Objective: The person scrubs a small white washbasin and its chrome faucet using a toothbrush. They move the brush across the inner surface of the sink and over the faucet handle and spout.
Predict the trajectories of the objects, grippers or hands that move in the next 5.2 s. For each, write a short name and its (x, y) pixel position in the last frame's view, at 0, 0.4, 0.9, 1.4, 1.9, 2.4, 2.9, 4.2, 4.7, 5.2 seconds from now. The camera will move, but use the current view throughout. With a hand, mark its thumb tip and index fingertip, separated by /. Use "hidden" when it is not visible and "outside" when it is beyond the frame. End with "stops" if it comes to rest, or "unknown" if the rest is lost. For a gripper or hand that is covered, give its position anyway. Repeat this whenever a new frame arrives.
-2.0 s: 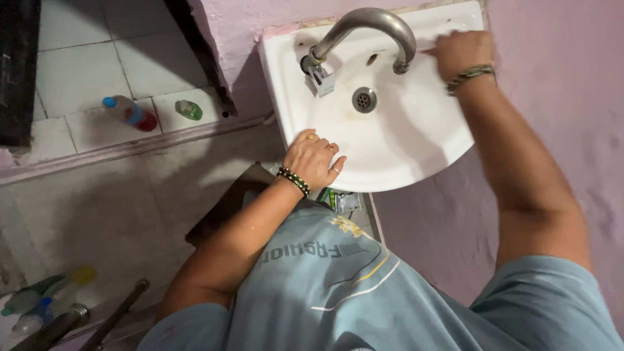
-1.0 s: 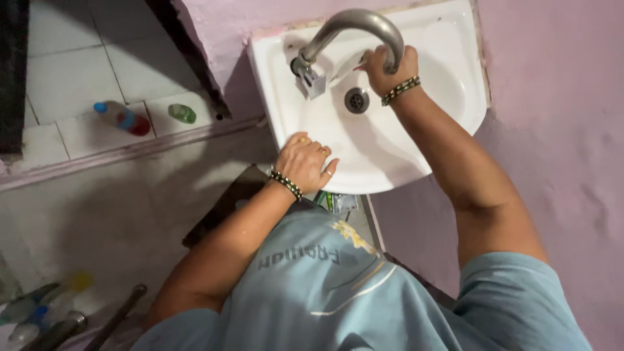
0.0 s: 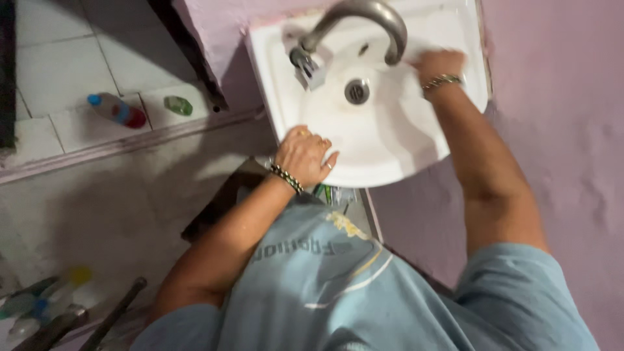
white and red toothbrush: (408, 63) (374, 88) (373, 93) (348, 110) (360, 89) (371, 95) (362, 99) (355, 117) (373, 112) (389, 120)
right hand: (413, 62)/(425, 71) (374, 87)/(380, 94) (373, 94)/(381, 107) (359, 118)/(362, 121) (365, 94)/(369, 102) (366, 102)/(368, 107) (368, 102)/(377, 110) (367, 123)/(373, 126) (384, 120)/(393, 123) (399, 123)/(405, 126)

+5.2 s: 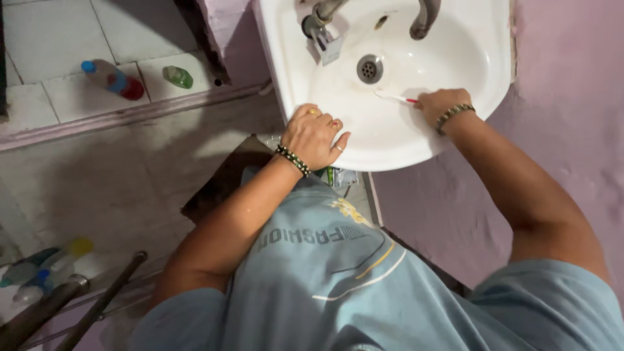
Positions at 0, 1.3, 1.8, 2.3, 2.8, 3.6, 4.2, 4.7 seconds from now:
white and red toothbrush: (406, 100) (409, 94) (402, 91) (406, 94) (427, 74) (423, 79) (404, 63) (402, 71)
right hand: (417, 105)/(422, 108) (419, 98)/(428, 103) (420, 106)/(419, 102) (421, 101)/(419, 101) (432, 84)/(434, 89) (438, 93)/(436, 96) (420, 79)/(424, 84) (413, 76)/(422, 84)

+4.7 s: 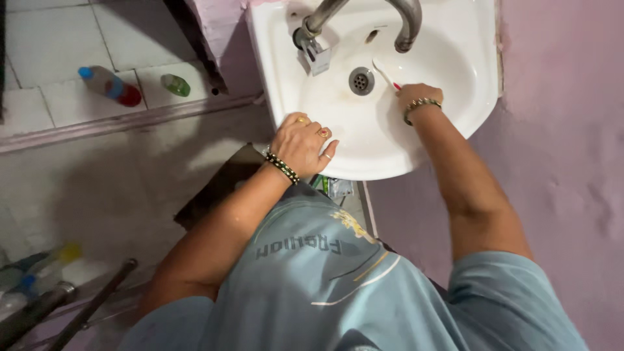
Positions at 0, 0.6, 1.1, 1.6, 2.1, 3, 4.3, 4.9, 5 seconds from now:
white and red toothbrush: (393, 83) (399, 110) (398, 77) (395, 74) (397, 58) (409, 41) (434, 34) (418, 42) (359, 54)
right hand: (403, 88)/(412, 96) (411, 114)/(418, 118) (400, 89)/(406, 97) (403, 84)/(406, 93) (407, 62)/(416, 66) (411, 40)/(429, 36) (436, 32)/(456, 43) (422, 45)/(420, 57) (368, 65)/(362, 57)

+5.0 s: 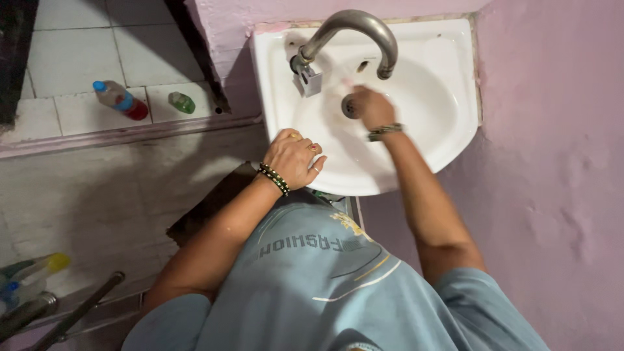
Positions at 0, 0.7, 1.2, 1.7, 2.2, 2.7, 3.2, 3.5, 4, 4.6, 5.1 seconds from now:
white and red toothbrush: (348, 86) (371, 73) (422, 78) (450, 78) (450, 83) (431, 86) (447, 64) (391, 76) (365, 78) (366, 70) (318, 59)
right hand: (356, 96)/(351, 89) (378, 81)/(377, 89) (423, 81)/(421, 96) (451, 83)/(447, 97) (447, 84)/(441, 97) (432, 87)/(424, 105) (450, 66)/(445, 82) (394, 82)/(394, 95) (367, 85)/(367, 96) (372, 80)/(376, 87) (337, 59)/(344, 61)

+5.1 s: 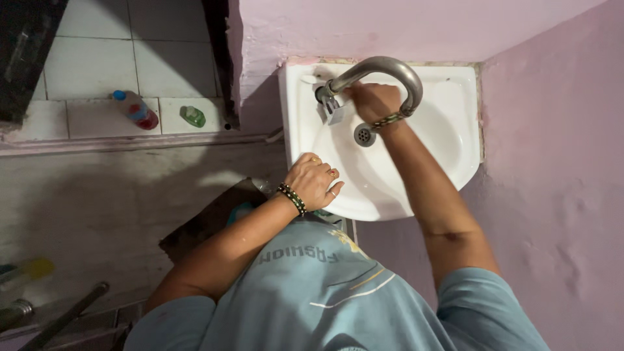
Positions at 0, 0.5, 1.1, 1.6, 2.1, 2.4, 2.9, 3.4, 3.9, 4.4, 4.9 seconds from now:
white and red toothbrush: (336, 89) (339, 95) (404, 116) (447, 123) (449, 126) (435, 124) (455, 127) (457, 159) (449, 168) (449, 151) (438, 146)
left hand: (341, 184)/(334, 179) (339, 185)/(332, 180) (337, 184)/(330, 178) (335, 183)/(328, 178) (335, 184)/(328, 179) (334, 183)/(326, 179) stops
right hand: (355, 91)/(360, 93) (353, 102)/(352, 103) (403, 116)/(403, 123) (442, 122)/(433, 138) (445, 130)/(440, 142) (436, 127)/(430, 140) (451, 134)/(449, 144) (456, 169)/(454, 178) (449, 175)/(453, 187) (452, 162)/(452, 172) (438, 156)/(438, 166)

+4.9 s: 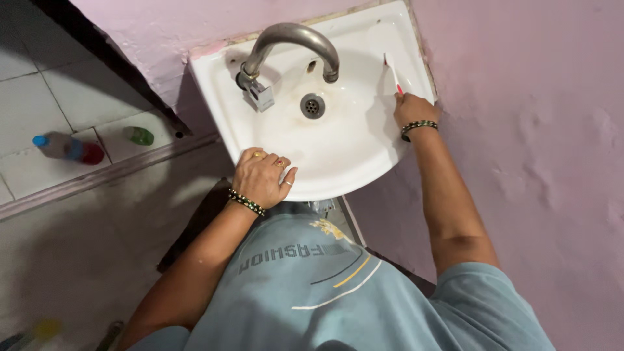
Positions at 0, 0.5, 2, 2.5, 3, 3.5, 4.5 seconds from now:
white and red toothbrush: (397, 84) (408, 65) (381, 178) (364, 158) (327, 139) (298, 145) (297, 119)
right hand: (400, 94)/(405, 103) (408, 75)/(414, 88) (393, 189)/(398, 197) (378, 170)/(371, 156) (336, 147)/(333, 143) (314, 151)/(319, 152) (313, 133)/(314, 125)

